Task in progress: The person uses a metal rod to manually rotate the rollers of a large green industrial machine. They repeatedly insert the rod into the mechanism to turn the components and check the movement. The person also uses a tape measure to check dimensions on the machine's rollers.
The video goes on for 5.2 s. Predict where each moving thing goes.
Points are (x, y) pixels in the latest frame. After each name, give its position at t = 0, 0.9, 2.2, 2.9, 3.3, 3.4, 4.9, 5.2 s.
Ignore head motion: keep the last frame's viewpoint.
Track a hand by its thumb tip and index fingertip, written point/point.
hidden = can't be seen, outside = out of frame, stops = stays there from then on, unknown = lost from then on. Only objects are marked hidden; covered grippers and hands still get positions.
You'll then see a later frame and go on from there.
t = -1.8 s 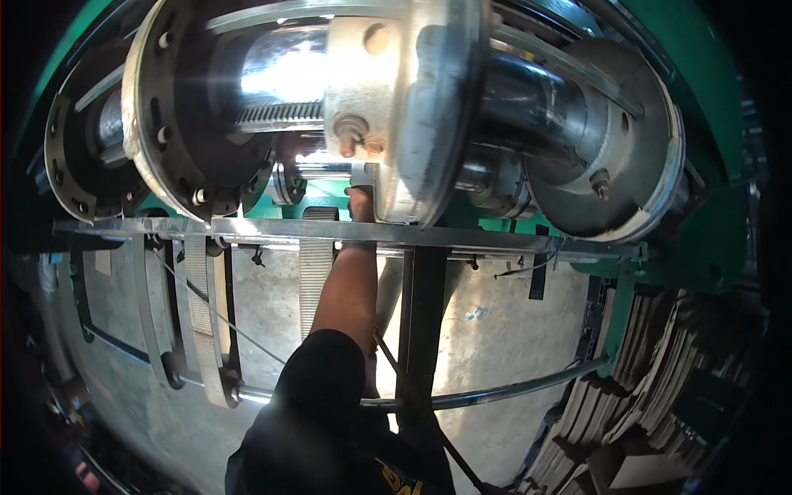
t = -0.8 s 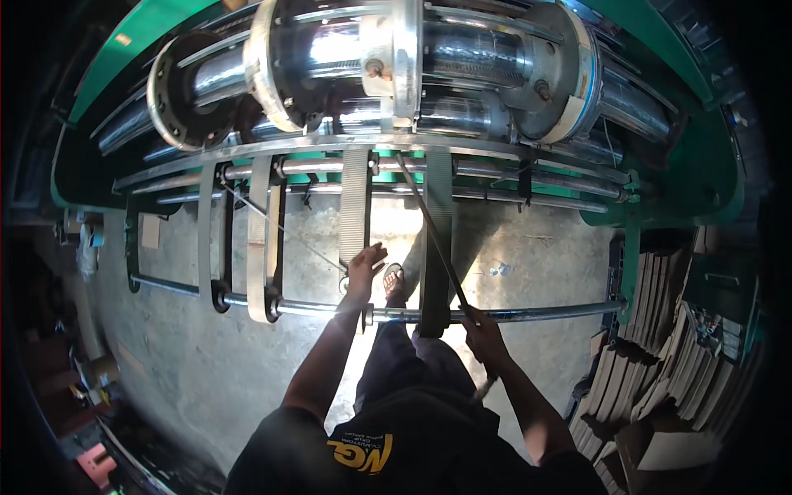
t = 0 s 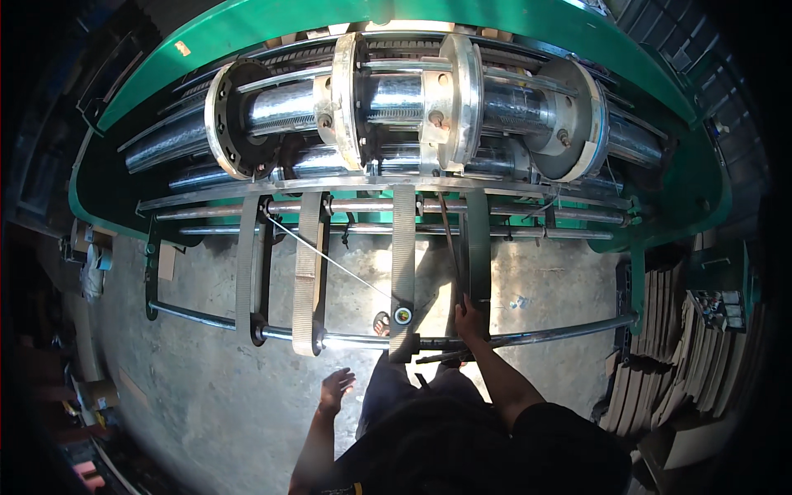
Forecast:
long metal T-handle wrench: (454, 272) (440, 259) (442, 259) (438, 254) (434, 245) (434, 247) (450, 249) (427, 248)
left hand: (339, 373)/(348, 370) (321, 325)/(329, 327) (319, 310)/(328, 311) (415, 340)/(418, 325) (412, 340)/(411, 334) (407, 334)/(406, 335) (491, 254)/(481, 254) (512, 257)/(504, 232)
right hand: (458, 307)/(464, 295) (438, 294)/(450, 288) (439, 296)/(449, 283) (434, 266)/(430, 267) (430, 257)/(418, 247) (427, 256)/(414, 247) (373, 323)/(363, 319) (383, 313)/(375, 312)

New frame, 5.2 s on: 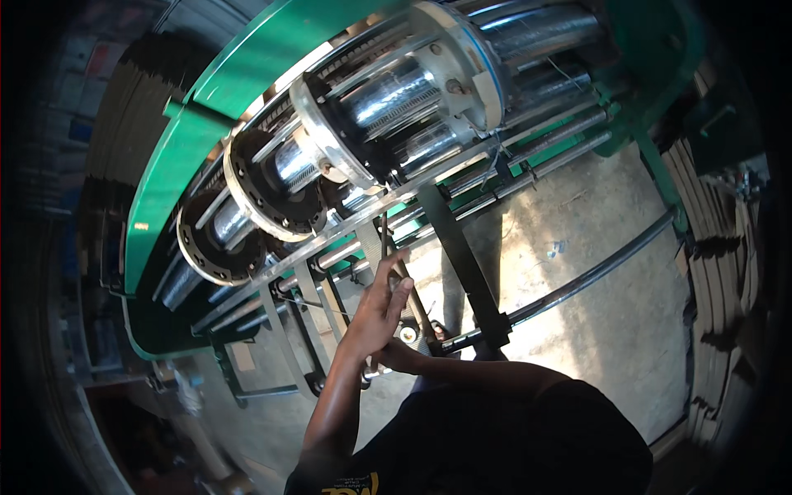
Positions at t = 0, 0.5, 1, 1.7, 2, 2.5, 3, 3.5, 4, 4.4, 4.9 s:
long metal T-handle wrench: (385, 278) (376, 294) (390, 282) (356, 313) (373, 296) (369, 288) (381, 278) (398, 275) (419, 298) (426, 307) (414, 313)
left hand: (408, 282)/(398, 256) (345, 375)/(332, 358) (339, 409)/(349, 398) (354, 348)/(371, 326) (352, 354)/(366, 328) (332, 364)/(337, 344) (307, 339)/(328, 337) (300, 332)/(318, 315) (332, 280)/(340, 272) (354, 241)/(353, 241) (347, 241)/(345, 242)
right hand: (365, 352)/(363, 352) (391, 292)/(381, 319) (398, 275)/(403, 278) (368, 342)/(325, 304) (417, 291)/(423, 277) (431, 303)/(447, 292) (474, 327)/(477, 322) (398, 297)/(406, 301) (457, 375)/(463, 371) (443, 424)/(449, 422) (405, 416)/(414, 414)

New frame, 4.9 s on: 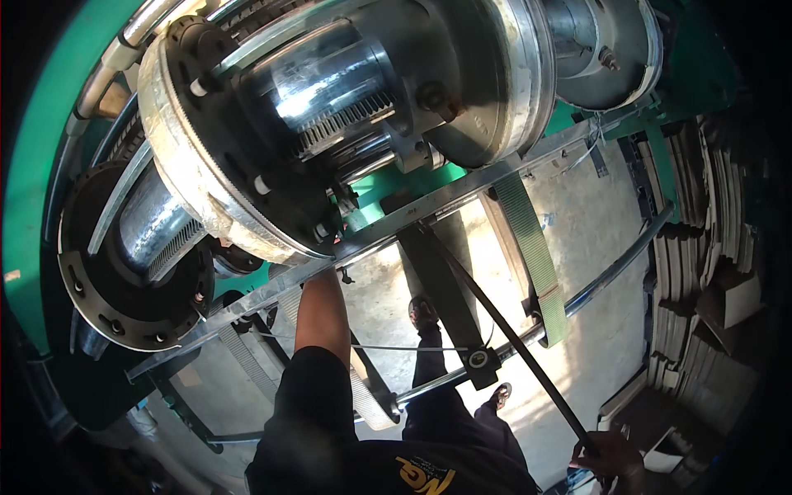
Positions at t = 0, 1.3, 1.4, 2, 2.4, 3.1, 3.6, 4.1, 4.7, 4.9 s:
long metal T-handle wrench: (514, 340) (480, 337) (466, 333) (420, 357) (396, 346) (373, 384) (390, 431) (384, 426) (376, 436) (380, 416)
left hand: (330, 223)/(324, 224) (349, 280)/(344, 268) (367, 311)/(359, 296) (382, 455)/(381, 448) (363, 445)/(364, 439) (389, 491)/(397, 443) (367, 489)/(371, 446) outside/(354, 441) (358, 482)/(359, 431) (392, 476)/(383, 433)
right hand: (572, 465)/(576, 458) (550, 425)/(549, 421) (538, 418)/(535, 414) (448, 393)/(449, 388) (424, 391)/(430, 383) (386, 411)/(388, 404) (420, 469)/(421, 448) (411, 469)/(396, 444) (411, 473)/(397, 447) (412, 466)/(395, 448)

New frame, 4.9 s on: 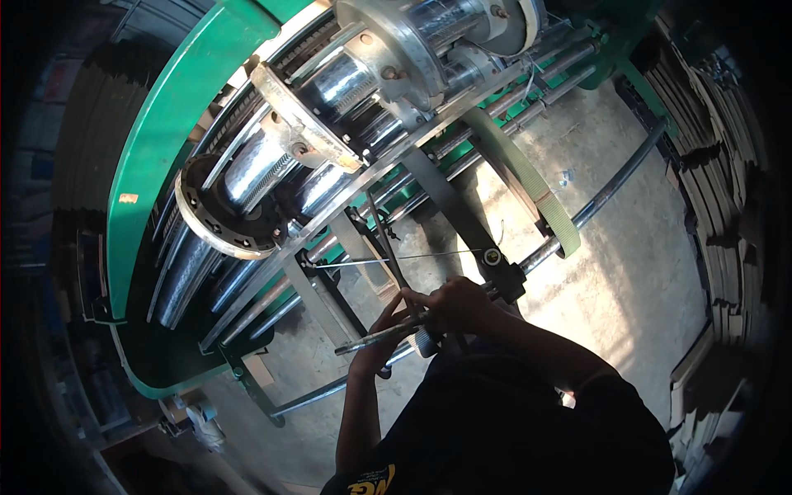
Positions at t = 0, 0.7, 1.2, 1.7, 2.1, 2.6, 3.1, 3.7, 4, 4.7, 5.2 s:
long metal T-handle wrench: (391, 257) (402, 263) (402, 253) (395, 261) (394, 249) (401, 256) (408, 256) (399, 252) (396, 253) (390, 249) (385, 263)
left hand: (406, 324)/(401, 292) (403, 279)/(412, 275) (401, 277)/(415, 279) (366, 269)/(386, 258) (361, 275)/(413, 295) (373, 259)/(380, 254) (413, 264)/(407, 253) (372, 274)/(387, 262) (307, 326)/(337, 298) (285, 310)/(350, 313) (325, 263)/(358, 247)
right hand: (425, 320)/(406, 291) (408, 347)/(411, 350) (431, 327)/(422, 293) (410, 341)/(413, 300) (406, 306)/(407, 322) (423, 309)/(418, 308) (436, 314)/(440, 304) (414, 306)/(429, 301) (402, 315)/(414, 301) (429, 345)/(422, 333) (419, 342)/(394, 322)

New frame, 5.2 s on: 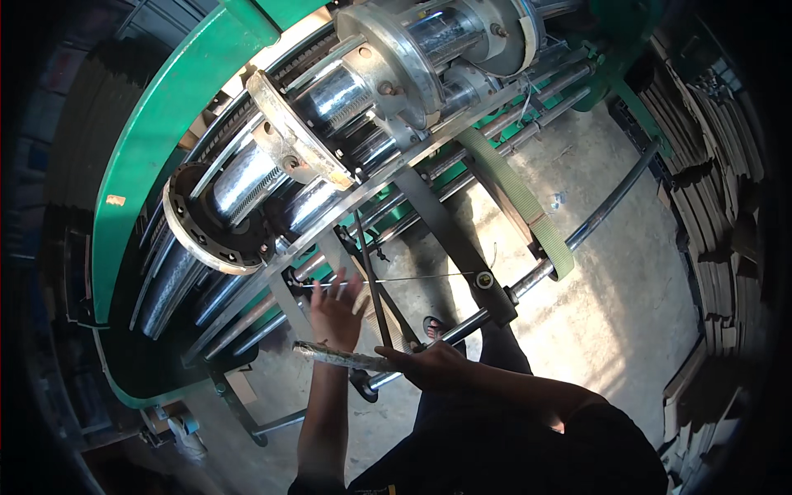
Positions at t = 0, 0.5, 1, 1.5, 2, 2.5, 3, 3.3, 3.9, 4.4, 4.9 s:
long metal T-handle wrench: (374, 287) (451, 333) (428, 389) (344, 445) (320, 396) (332, 385) (351, 384) (372, 386) (352, 378) (355, 374) (357, 350)
left hand: (311, 285)/(346, 269) (435, 309)/(444, 307) (405, 395)/(426, 405) (323, 436)/(332, 447) (319, 376)/(323, 381) (342, 379)/(352, 388) (278, 291)/(279, 288) (302, 264)/(306, 264) (299, 259)/(304, 260) (301, 259)/(305, 260) (292, 259)/(298, 258)
right hand: (408, 370)/(382, 349) (508, 422)/(502, 403) (570, 382)/(545, 380) (410, 445)/(409, 437) (366, 468)/(371, 443) (354, 440)/(360, 415) (386, 458)/(387, 440) (394, 461)/(401, 456) (364, 439)/(374, 430) (365, 446)/(376, 435) (373, 434)/(388, 421)

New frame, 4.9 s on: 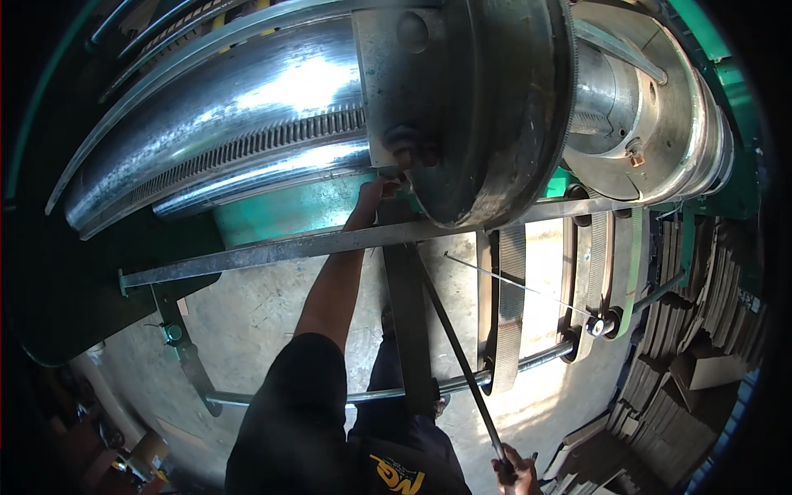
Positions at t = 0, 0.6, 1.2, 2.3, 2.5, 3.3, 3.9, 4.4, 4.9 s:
long metal T-handle wrench: (460, 353) (475, 362) (468, 354) (471, 348) (463, 348) (455, 330) (451, 326) (455, 361) (462, 369)
left hand: (383, 179)/(389, 182) (358, 329)/(364, 319) (376, 312)/(393, 306) (399, 204)/(396, 197) (394, 192)/(396, 190) (392, 179)/(401, 179) (375, 241)/(372, 225) (368, 347)/(369, 331) (367, 381)/(370, 364)
right hand: (501, 464)/(503, 445) (485, 408)/(491, 372) (482, 393)/(489, 361) (483, 413)/(490, 380) (479, 428)/(486, 394) (469, 426)/(477, 395) (464, 407)/(473, 376) (459, 400)/(470, 366) (457, 401)/(471, 365)

